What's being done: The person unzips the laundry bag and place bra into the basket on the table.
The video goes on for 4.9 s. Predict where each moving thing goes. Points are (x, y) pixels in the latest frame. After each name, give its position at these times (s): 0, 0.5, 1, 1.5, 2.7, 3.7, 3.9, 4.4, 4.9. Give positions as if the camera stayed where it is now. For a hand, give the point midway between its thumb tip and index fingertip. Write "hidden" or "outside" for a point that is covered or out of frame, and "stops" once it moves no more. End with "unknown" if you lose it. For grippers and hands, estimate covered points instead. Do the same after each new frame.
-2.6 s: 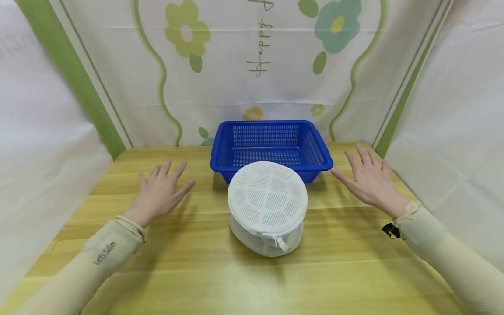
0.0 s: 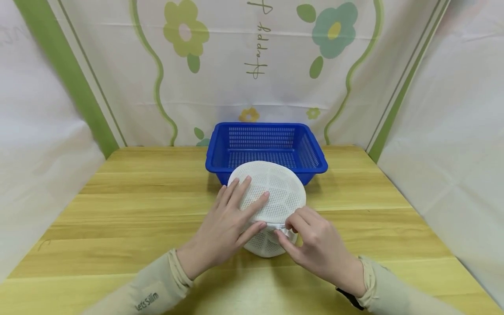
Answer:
left hand: (266, 211) (271, 214) (276, 223) (275, 224) (268, 226) stops

